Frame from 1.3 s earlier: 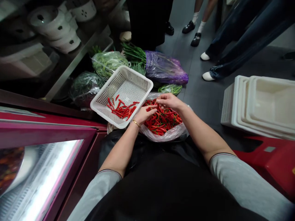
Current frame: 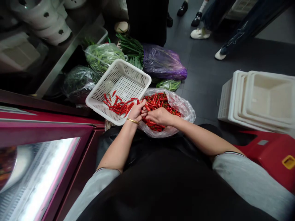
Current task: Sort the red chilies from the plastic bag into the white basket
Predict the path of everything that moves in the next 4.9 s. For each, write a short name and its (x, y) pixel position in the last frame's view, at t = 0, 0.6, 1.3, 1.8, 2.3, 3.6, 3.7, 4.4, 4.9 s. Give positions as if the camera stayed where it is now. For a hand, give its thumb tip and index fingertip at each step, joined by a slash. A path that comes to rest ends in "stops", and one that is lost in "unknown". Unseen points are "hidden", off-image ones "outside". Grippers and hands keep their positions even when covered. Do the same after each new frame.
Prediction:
handful of red chilies: (144, 108) (149, 111) (142, 107) (134, 104) (139, 106) (149, 113) (150, 112) (138, 109) (119, 106)
left hand: (147, 99)/(145, 105) (156, 113)/(151, 115) (145, 111)/(144, 110) (141, 105)/(138, 107) (141, 108)/(142, 107) (148, 116)/(150, 116) (149, 115)/(151, 115) (139, 112)/(139, 112) (125, 107)/(120, 99)
right hand: (147, 115)/(151, 118) (152, 106)/(154, 108) (147, 106)/(149, 107) (146, 110)/(148, 110) (147, 108)/(148, 109) (154, 114)/(156, 114) (154, 112)/(156, 114) (142, 106)/(147, 113) (158, 113)/(161, 110)

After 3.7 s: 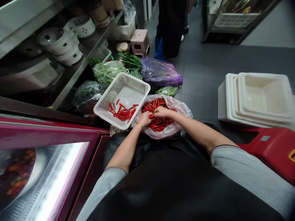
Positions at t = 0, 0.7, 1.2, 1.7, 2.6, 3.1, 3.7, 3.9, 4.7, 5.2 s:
handful of red chilies: (151, 116) (139, 112) (123, 112) hidden hidden hidden hidden hidden hidden hidden
handful of red chilies: hidden hidden hidden (151, 111) (147, 114) (153, 114) (154, 114) (154, 113) (157, 113) (156, 115)
left hand: (150, 119)/(152, 118) (141, 115)/(140, 115) (128, 112)/(123, 106) (152, 113)/(154, 113) (150, 114)/(151, 115) (160, 117)/(157, 118) (159, 110)/(157, 115) (159, 111)/(157, 115) (164, 112)/(159, 116) (161, 117)/(158, 115)
right hand: (154, 115)/(156, 117) (143, 109)/(148, 115) (158, 115)/(161, 113) (153, 112)/(156, 115) (163, 121)/(165, 119) (160, 111)/(164, 114) (158, 109)/(160, 113) (157, 109)/(160, 114) (160, 105)/(163, 106) (164, 110)/(164, 110)

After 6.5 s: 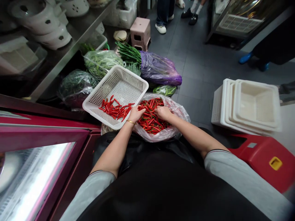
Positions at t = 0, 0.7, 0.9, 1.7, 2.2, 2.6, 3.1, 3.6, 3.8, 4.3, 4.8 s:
handful of red chilies: (141, 108) (149, 113) (148, 114) (144, 116) (147, 113) (144, 118) (154, 116) (140, 110) (136, 108) (153, 119) (134, 109)
left hand: (145, 110)/(143, 111) (154, 118)/(151, 116) (154, 118)/(148, 119) (151, 117)/(146, 119) (153, 116)/(149, 117) (149, 113)/(147, 116) (157, 120)/(156, 118) (147, 111)/(147, 112) (143, 110)/(141, 111) (153, 124)/(153, 121) (142, 113)/(138, 111)
right hand: (156, 113)/(158, 113) (151, 112)/(152, 115) (152, 114)/(153, 116) (149, 108)/(151, 107) (151, 113)/(152, 115) (157, 106)/(159, 105) (158, 115)/(160, 117) (153, 115)/(153, 114) (153, 113)/(155, 116) (155, 120)/(160, 122) (145, 116)/(148, 113)

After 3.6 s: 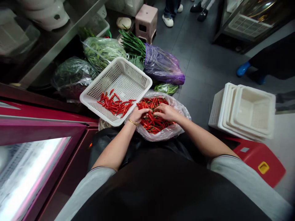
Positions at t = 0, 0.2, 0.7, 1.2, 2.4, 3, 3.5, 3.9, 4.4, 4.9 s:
handful of red chilies: (142, 107) (139, 106) (155, 118) (136, 106) (115, 104) hidden hidden hidden hidden hidden
handful of red chilies: hidden hidden hidden hidden hidden (154, 108) (144, 111) (154, 112) (149, 111) (150, 110)
left hand: (149, 109)/(149, 110) (146, 108)/(143, 109) (154, 123)/(155, 120) (144, 111)/(140, 109) (121, 103)/(110, 87) (157, 114)/(152, 115) (148, 108)/(147, 112) (162, 116)/(158, 117) (154, 113)/(152, 113) unknown
right hand: (155, 115)/(155, 113) (156, 112)/(157, 115) (157, 120)/(161, 122) (146, 114)/(149, 111) (146, 109)/(148, 108) (155, 106)/(155, 108) (162, 116)/(164, 114) (158, 108)/(157, 111) (161, 109)/(162, 110) (162, 110)/(163, 110)

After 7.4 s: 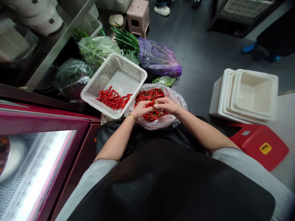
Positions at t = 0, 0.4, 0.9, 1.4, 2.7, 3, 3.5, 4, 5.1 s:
handful of red chilies: (149, 105) (140, 102) (147, 111) (142, 109) (141, 105) (141, 113) (142, 99) (142, 103) (147, 104)
left hand: (155, 108)/(152, 108) (147, 102)/(145, 106) (155, 107)/(153, 112) (150, 104)/(149, 106) (148, 100)/(144, 105) (147, 107)/(144, 111) (149, 101)/(147, 100) (150, 103)/(147, 106) (156, 103)/(152, 104)
right hand: (155, 103)/(159, 107) (154, 108)/(157, 106) (153, 110)/(155, 113) (154, 105)/(159, 104) (145, 108)/(145, 113) (149, 116)/(148, 117) (147, 96)/(147, 99) (157, 107)/(157, 107) (154, 109)/(154, 109)

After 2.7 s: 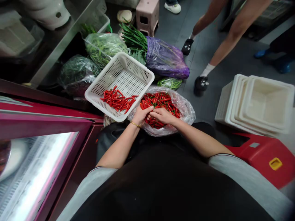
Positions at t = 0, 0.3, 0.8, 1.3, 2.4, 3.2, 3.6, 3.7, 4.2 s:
handful of red chilies: (147, 112) (146, 120) (148, 105) (147, 110) (153, 111) (156, 106) (153, 107) (152, 107) (155, 112)
left hand: (155, 107)/(150, 112) (153, 114)/(149, 117) (155, 107)/(153, 106) (156, 110)/(152, 112) (162, 111)/(158, 111) (164, 112)/(161, 110) unknown
right hand: (151, 115)/(150, 120) (154, 123)/(153, 124) (153, 101)/(153, 104) (162, 113)/(162, 112) (160, 115)/(160, 116) (162, 106)/(162, 110) (168, 115)/(170, 114) (169, 113)/(170, 113) (162, 117)/(161, 117)

